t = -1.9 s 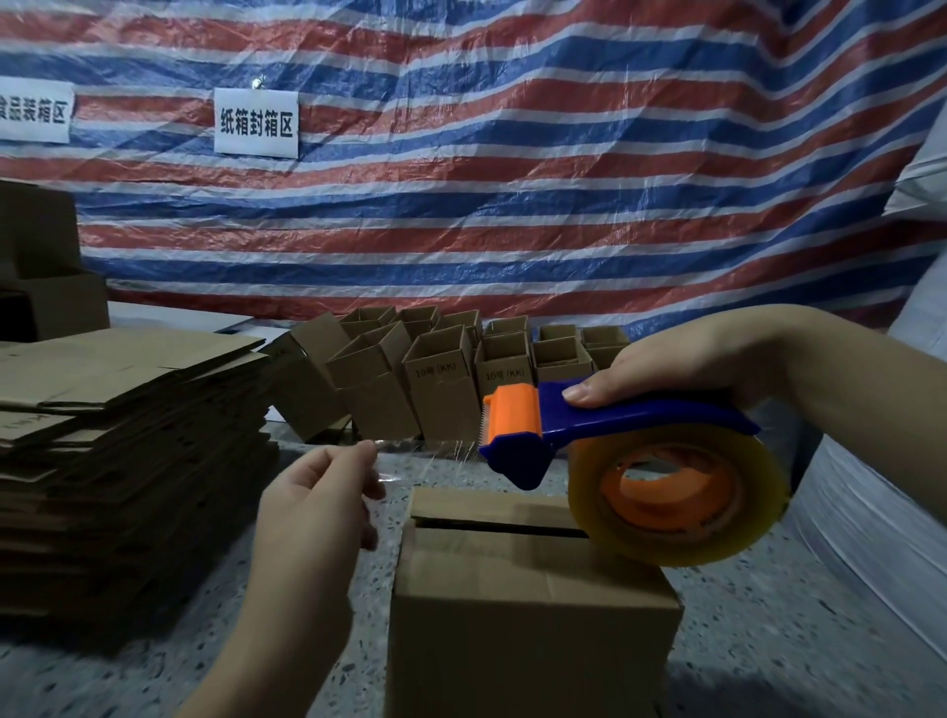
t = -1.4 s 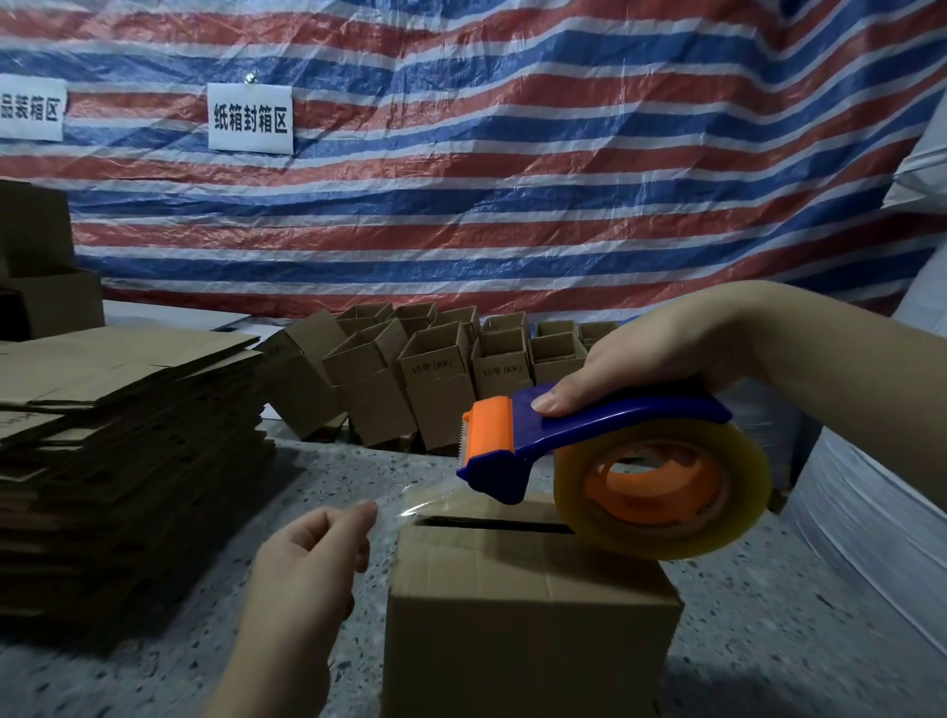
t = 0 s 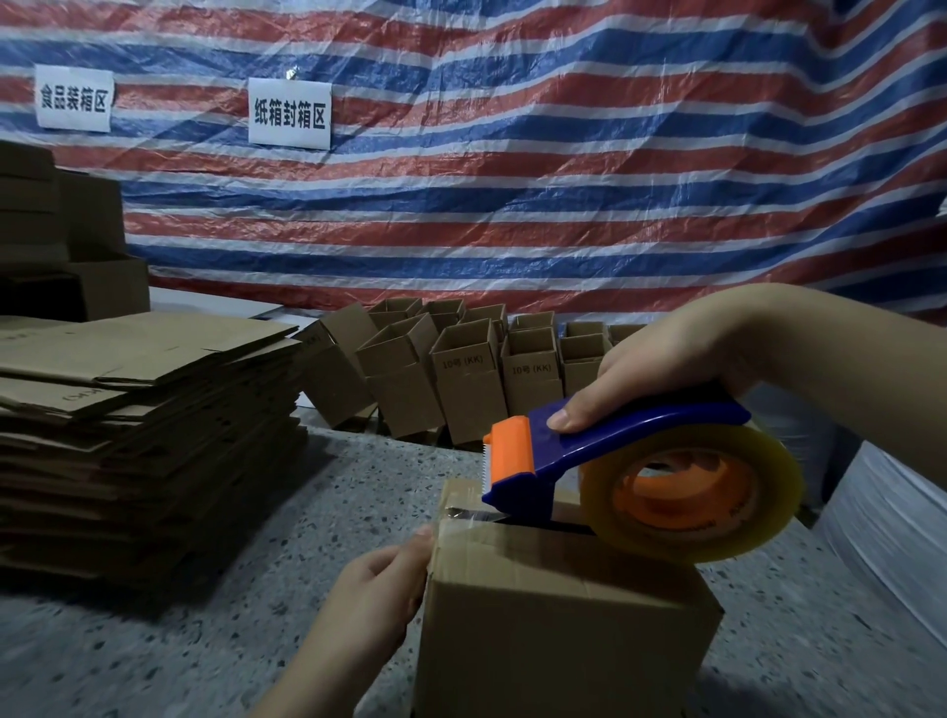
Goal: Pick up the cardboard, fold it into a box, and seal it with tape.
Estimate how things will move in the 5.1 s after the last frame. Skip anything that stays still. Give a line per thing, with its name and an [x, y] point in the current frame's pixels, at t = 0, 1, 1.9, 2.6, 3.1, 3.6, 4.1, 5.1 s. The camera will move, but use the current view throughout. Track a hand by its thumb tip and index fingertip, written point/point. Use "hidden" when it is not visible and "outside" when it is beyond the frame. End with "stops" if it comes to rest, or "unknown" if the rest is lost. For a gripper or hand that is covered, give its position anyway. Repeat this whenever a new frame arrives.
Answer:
blue and orange tape dispenser: [647, 471] [675, 467] [735, 487] [767, 532] [807, 537] [807, 564] [854, 573] [890, 579]
small brown cardboard box: [562, 607] [564, 601] [584, 602] [571, 601] [558, 593] [541, 594] [552, 594] [543, 594]
left hand: [432, 514]/[441, 596] [503, 557]/[499, 473] [624, 622]/[565, 459] [667, 627]/[590, 468] [648, 642]/[588, 469] [705, 633]/[648, 475] [725, 651]/[710, 500] [711, 608]/[666, 535]
right hand: [560, 430]/[610, 456] [590, 440]/[619, 444] [639, 446]/[701, 481] [681, 476]/[728, 515] [716, 477]/[756, 525] [735, 502]/[758, 545] [783, 527]/[814, 563] [825, 544]/[857, 571]

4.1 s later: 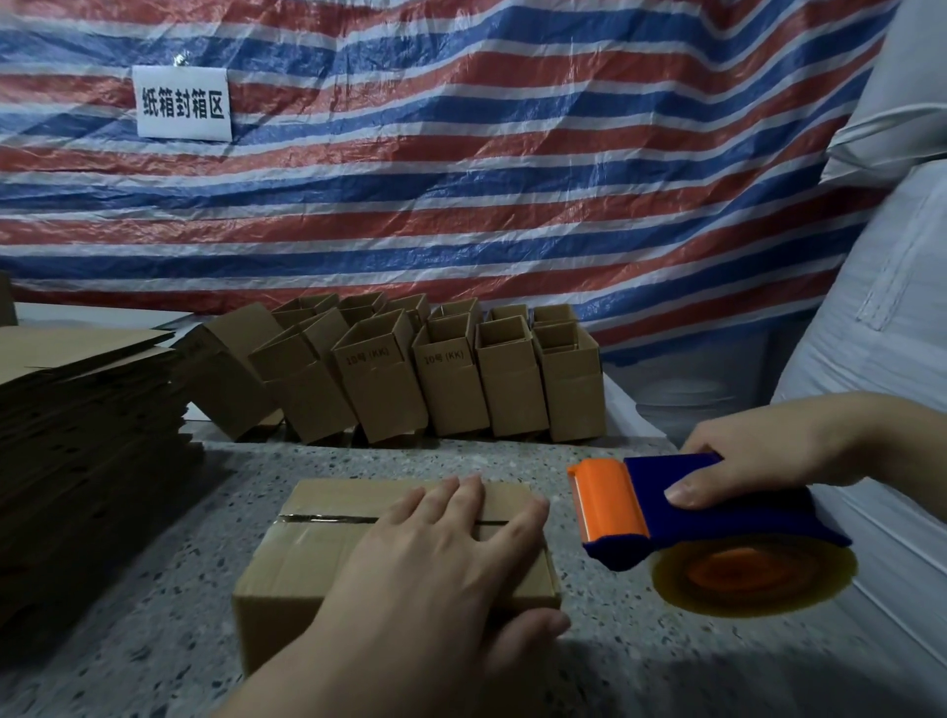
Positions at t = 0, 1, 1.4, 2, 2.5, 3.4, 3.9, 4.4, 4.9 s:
blue and orange tape dispenser: [713, 530] [746, 531] [734, 535] [742, 556] [744, 586] [626, 546] [626, 559] [597, 567] [654, 581]
small brown cardboard box: [397, 600] [396, 600] [398, 597] [399, 606] [396, 618] [392, 621] [386, 612] [383, 612] [385, 604]
left hand: [579, 634]/[574, 473] [570, 588]/[546, 513] [583, 619]/[580, 504] [578, 632]/[568, 496] [577, 632]/[558, 490] [567, 639]/[566, 490] [562, 633]/[563, 490] [560, 633]/[559, 494] [537, 608]/[506, 559]
right hand: [650, 491]/[688, 523] [686, 504]/[728, 525] [649, 531]/[713, 528] [627, 555]/[727, 530] [619, 561]/[717, 539] [581, 554]/[639, 553] [562, 564]/[615, 551] [569, 493]/[602, 525] [548, 486]/[506, 538]

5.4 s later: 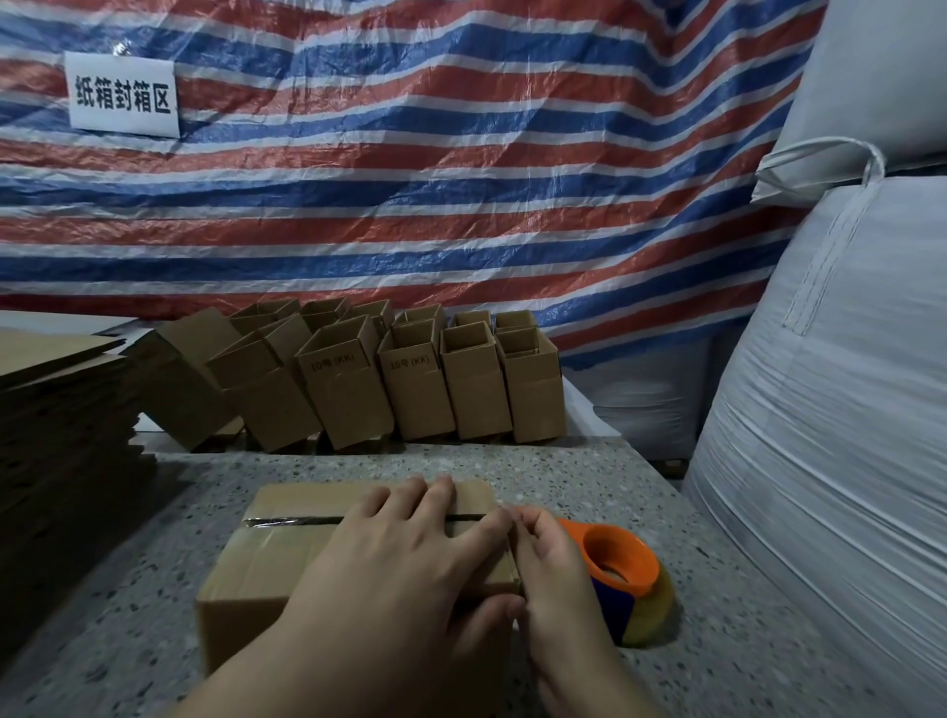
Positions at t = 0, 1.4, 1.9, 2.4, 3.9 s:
small brown cardboard box: [363, 595] [385, 589] [369, 573] [352, 555] [170, 466]
left hand: [503, 612]/[473, 566] [472, 527]/[473, 406] unknown

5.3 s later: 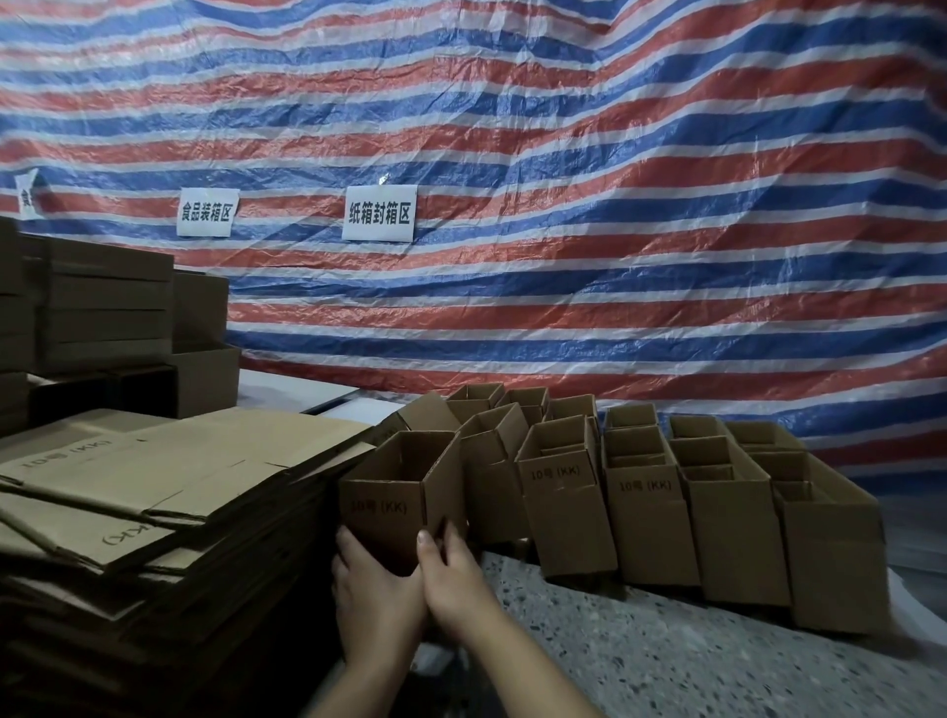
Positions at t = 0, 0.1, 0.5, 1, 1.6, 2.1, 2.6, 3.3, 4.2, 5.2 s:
small brown cardboard box: [402, 503] [405, 501] [408, 494] [418, 490] [423, 480] [424, 481] [430, 480] [428, 472] [403, 499] [403, 499]
left hand: [425, 535]/[332, 522] [426, 532]/[336, 520] [439, 529]/[343, 518] [445, 537]/[359, 509] [447, 516]/[378, 500] [449, 521]/[370, 494] [443, 520]/[381, 484] [451, 520]/[393, 486] [500, 525]/[515, 541] [260, 517]/[230, 493]
right hand: [419, 525]/[442, 509] [422, 522]/[444, 508] [454, 502]/[457, 496] [442, 531]/[450, 522] [448, 546]/[465, 530] [454, 547]/[472, 533] [492, 555]/[503, 541] [506, 558]/[511, 558] [552, 506]/[531, 530] [344, 413]/[364, 387]

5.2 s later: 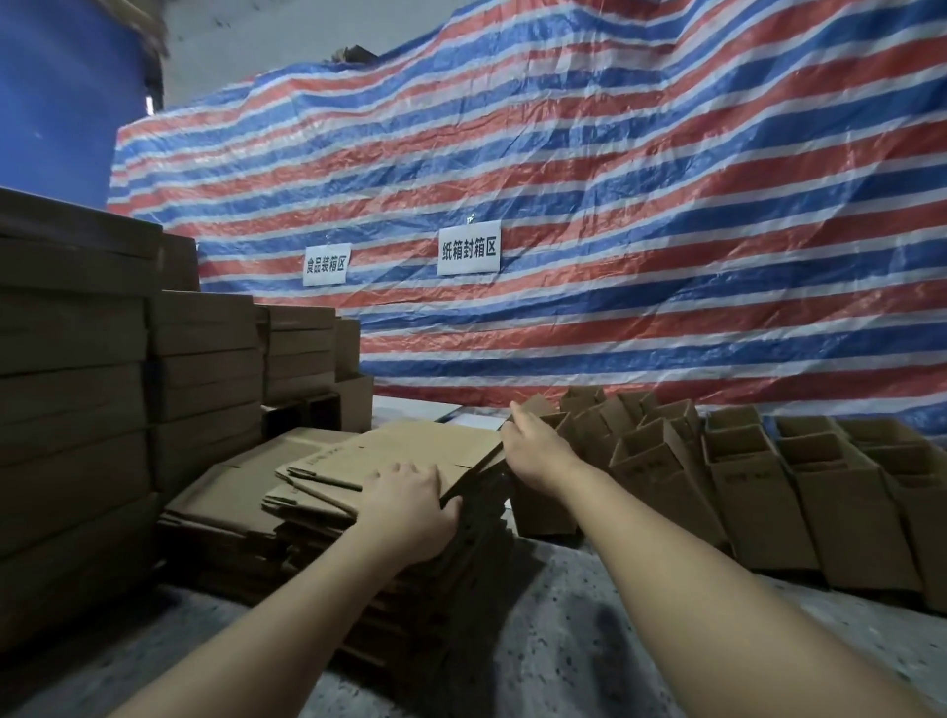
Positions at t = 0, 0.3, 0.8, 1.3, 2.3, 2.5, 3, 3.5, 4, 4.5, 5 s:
brown cardboard box blank: [400, 456] [400, 451] [486, 386] [657, 426] [768, 675] [758, 669] [750, 653] [745, 654] [745, 662] [755, 681] [809, 698]
left hand: [460, 493]/[431, 479] [469, 461]/[452, 455] [452, 301]/[450, 333] [561, 291]/[557, 317] [647, 496]/[658, 525] [663, 498]/[680, 509] [671, 492]/[686, 508] [679, 517]/[676, 520] [684, 538]/[698, 523] [687, 529]/[730, 508] [680, 502]/[710, 481]
right hand: [505, 419]/[511, 400] [523, 464]/[513, 408] [617, 303]/[609, 308] [843, 278]/[817, 318] outside outside outside/[940, 603] [922, 546]/[909, 577] [922, 548]/[904, 578] [919, 548]/[904, 575] [906, 572]/[862, 564]

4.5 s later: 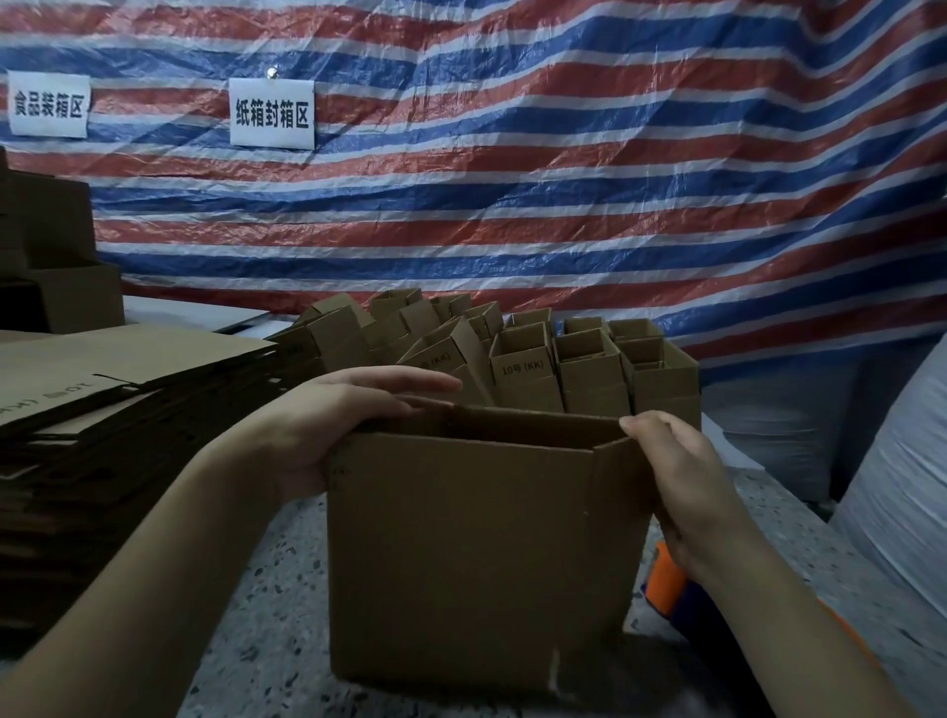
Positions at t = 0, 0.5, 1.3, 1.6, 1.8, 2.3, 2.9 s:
brown cardboard box blank: [485, 548] [528, 551] [531, 527] [524, 532] stops
left hand: [413, 414]/[457, 388] [413, 386]/[443, 361] [429, 392]/[448, 361] [431, 386]/[469, 405] [420, 380]/[467, 407] [446, 405]/[454, 389] [466, 439]/[462, 399]
right hand: [615, 412]/[601, 437] [604, 435]/[575, 432] [643, 403]/[600, 379] [632, 402]/[585, 385] [632, 403]/[573, 398] [637, 413]/[580, 418] [639, 417]/[580, 424]

